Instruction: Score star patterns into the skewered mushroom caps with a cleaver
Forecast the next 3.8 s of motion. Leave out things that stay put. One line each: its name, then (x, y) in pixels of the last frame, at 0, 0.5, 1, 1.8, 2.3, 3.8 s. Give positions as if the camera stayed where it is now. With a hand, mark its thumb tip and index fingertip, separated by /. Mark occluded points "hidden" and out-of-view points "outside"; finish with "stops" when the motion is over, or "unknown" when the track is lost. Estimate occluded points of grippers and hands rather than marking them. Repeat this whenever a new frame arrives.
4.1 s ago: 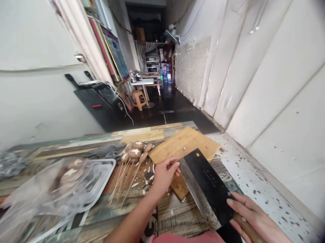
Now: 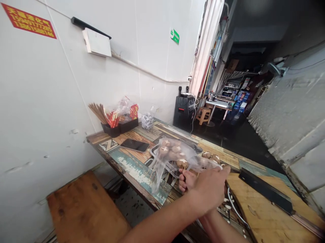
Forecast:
translucent plastic bag: (169, 157) (171, 158) (170, 156) (170, 155) (170, 151) (178, 146)
single mushroom skewer: (182, 165) (190, 160) (189, 163) (190, 164) hidden hidden
pair of mushroom skewers: hidden (223, 171) (223, 171) (221, 174) (204, 172) (178, 153)
left hand: (222, 183)/(226, 173) (185, 172)/(185, 171) (182, 172)/(178, 175) (176, 169)/(174, 163) (169, 159)/(176, 145) (168, 156)/(166, 150)
right hand: (174, 170)/(172, 168) (182, 163)/(182, 161) (186, 170)/(187, 167) (213, 176)/(212, 177) (226, 200)/(222, 210) (178, 158)/(178, 157)

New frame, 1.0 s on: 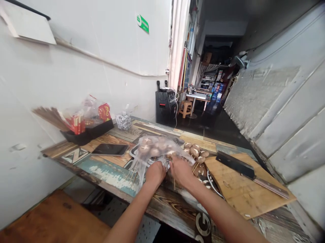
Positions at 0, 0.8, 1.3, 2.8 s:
translucent plastic bag: (152, 154) (153, 152) (151, 149) (159, 143)
pair of mushroom skewers: (202, 158) (201, 161) (182, 162) (159, 149)
left hand: (165, 166)/(162, 170) (159, 164)/(157, 160) (149, 157)/(155, 142) (147, 154)/(146, 148)
right hand: (168, 164)/(169, 160) (195, 164)/(194, 164) (201, 183)/(199, 192) (159, 154)/(159, 153)

